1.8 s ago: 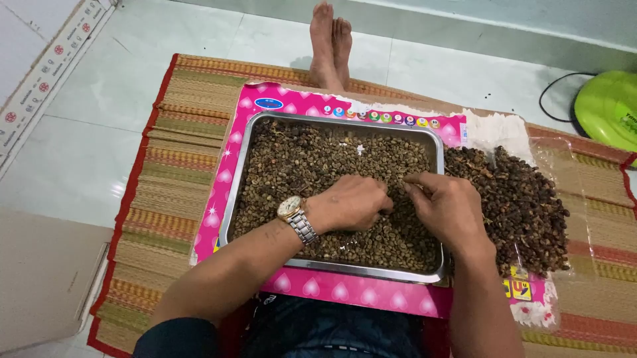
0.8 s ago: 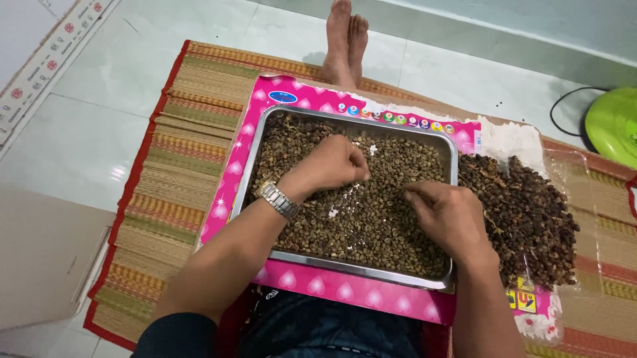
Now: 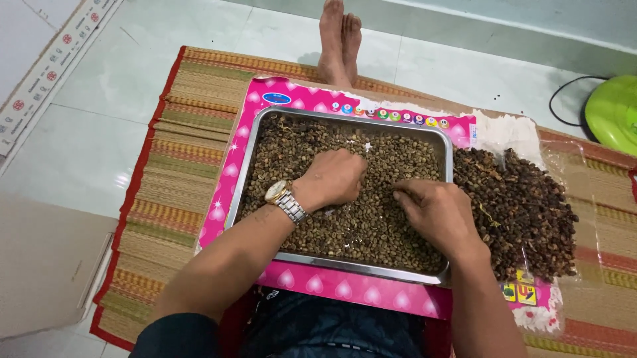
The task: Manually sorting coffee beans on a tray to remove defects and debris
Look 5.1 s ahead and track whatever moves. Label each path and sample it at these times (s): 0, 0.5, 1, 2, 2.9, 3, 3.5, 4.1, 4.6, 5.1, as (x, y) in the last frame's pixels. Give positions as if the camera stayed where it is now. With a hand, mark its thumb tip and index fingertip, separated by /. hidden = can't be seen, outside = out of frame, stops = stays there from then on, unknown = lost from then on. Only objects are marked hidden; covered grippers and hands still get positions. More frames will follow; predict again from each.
left hand: (350, 178)/(349, 183) (364, 161)/(362, 169) (351, 176)/(355, 177) (359, 185)/(357, 187) (348, 139)/(343, 141) (341, 133)/(341, 137) (361, 185)/(370, 187) (364, 195)/(355, 197) (344, 125)/(354, 142) (362, 197)/(366, 198)
right hand: (402, 195)/(395, 186) (400, 194)/(393, 185) (385, 203)/(381, 199) (391, 194)/(383, 187) (378, 195)/(375, 190) (383, 196)/(382, 192) (395, 195)/(393, 192) (398, 190)/(393, 182) (406, 184)/(402, 176) (393, 197)/(387, 190)

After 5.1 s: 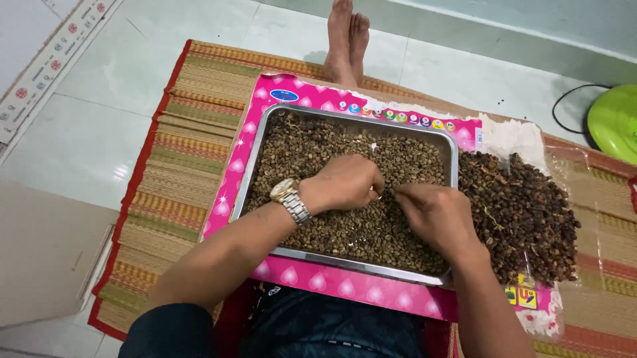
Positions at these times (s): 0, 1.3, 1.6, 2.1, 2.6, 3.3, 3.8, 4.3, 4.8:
left hand: (370, 195)/(374, 196) (349, 239)/(349, 233) (345, 208)/(351, 209) (351, 209)/(359, 211) (357, 228)/(361, 228) (391, 185)/(390, 190) (546, 199)/(537, 202) (398, 160)/(400, 164) (360, 193)/(362, 195)
right hand: (403, 196)/(396, 189) (380, 245)/(378, 236) (392, 225)/(393, 223) (398, 219)/(396, 222) (391, 217)/(386, 215) (412, 195)/(402, 197) (390, 227)/(391, 220) (421, 200)/(416, 195) (397, 212)/(390, 207)

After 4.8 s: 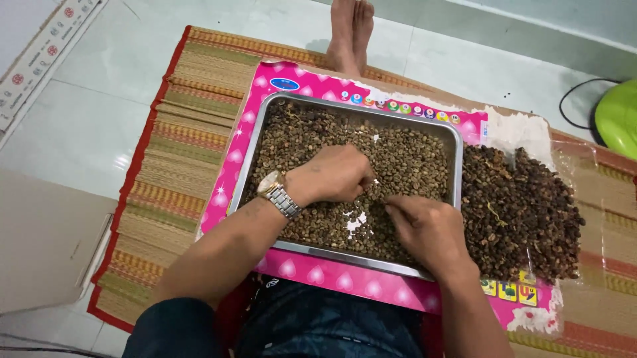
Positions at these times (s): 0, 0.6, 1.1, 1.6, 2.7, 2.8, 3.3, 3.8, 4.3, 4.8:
left hand: (357, 188)/(359, 190) (366, 176)/(363, 182) (359, 197)/(358, 200) (348, 191)/(346, 200) (343, 204)/(340, 211) (344, 204)/(339, 211) (358, 196)/(358, 202) (360, 195)/(357, 202) (345, 195)/(339, 197) (347, 184)/(344, 191)
right hand: (393, 207)/(386, 202) (391, 209)/(384, 201) (389, 209)/(383, 202) (388, 209)/(383, 200) (388, 212)/(382, 203) (388, 212)/(381, 203) (388, 211)/(383, 200) (389, 210)/(384, 200) (385, 212)/(378, 204) (370, 205)/(368, 207)

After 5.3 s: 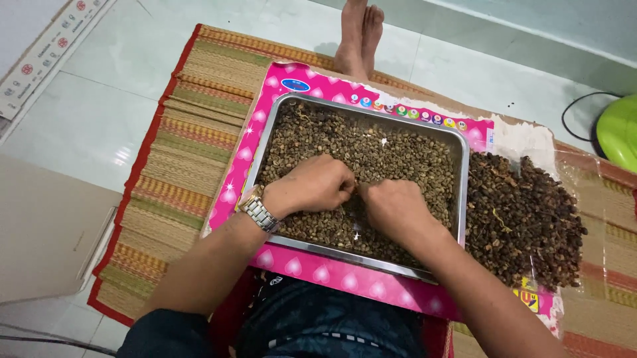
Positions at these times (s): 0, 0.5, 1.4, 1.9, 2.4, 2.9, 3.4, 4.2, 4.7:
left hand: (342, 195)/(338, 201) (351, 189)/(349, 196) (375, 168)/(376, 176) (369, 190)/(361, 194) (363, 177)/(366, 181) (356, 175)/(356, 178) (353, 182)/(349, 184) (367, 169)/(363, 173) (362, 169)/(357, 170)
right hand: (375, 202)/(377, 204) (420, 180)/(417, 181) (386, 201)/(382, 196) (404, 209)/(398, 205) (395, 213)/(386, 205) (402, 217)/(398, 213) (406, 203)/(398, 194) (427, 178)/(409, 166) (432, 177)/(413, 166)

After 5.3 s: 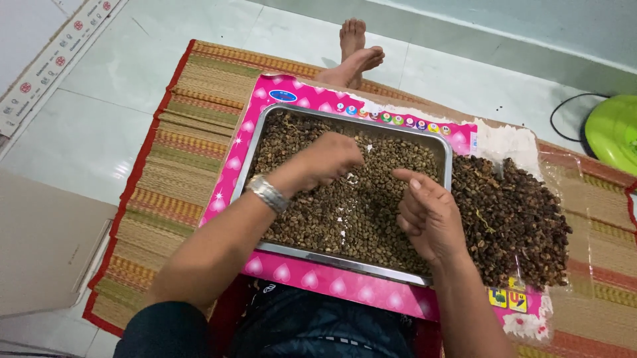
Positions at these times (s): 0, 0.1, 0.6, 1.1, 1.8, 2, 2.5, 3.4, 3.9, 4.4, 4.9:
handful of dark defective coffee beans: (330, 161) (329, 161) (327, 171) (325, 182) (361, 188) (373, 189) (404, 195) hidden hidden hidden hidden
left hand: (357, 161)/(351, 166) (349, 149)/(348, 156) (336, 190)/(333, 197) (344, 168)/(335, 174) (346, 191)/(337, 199) (344, 196)/(339, 202) (403, 205)/(405, 206) (370, 183)/(361, 184) (346, 165)/(350, 166) (347, 169)/(345, 169) (349, 157)/(349, 158)
right hand: (413, 180)/(395, 171) (413, 179)/(395, 170) (413, 180)/(395, 171) (414, 180)/(395, 171) (398, 189)/(385, 177) (403, 186)/(390, 172) (418, 180)/(401, 169) (552, 169)/(522, 171) (372, 214)/(367, 202) (393, 193)/(388, 191) (384, 172)/(378, 167)

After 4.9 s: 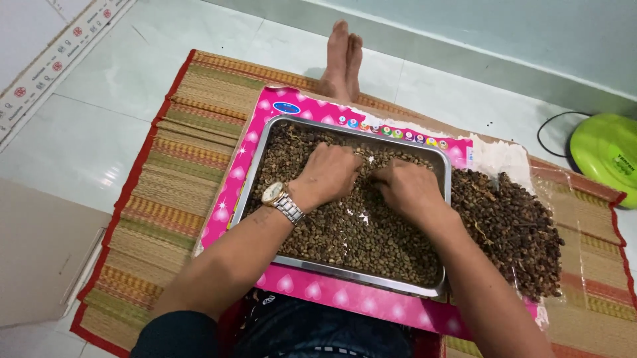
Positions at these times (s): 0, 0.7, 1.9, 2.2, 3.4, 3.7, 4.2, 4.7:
left hand: (350, 170)/(350, 170) (366, 187)/(367, 183) (369, 178)/(376, 180) (363, 185)/(367, 189) (372, 173)/(370, 177) (371, 173)/(366, 183) (384, 154)/(383, 159) (381, 176)/(382, 178)
right hand: (384, 186)/(378, 180) (414, 207)/(407, 198) (394, 215)/(392, 212) (412, 189)/(411, 184) (417, 187)/(413, 183) stops

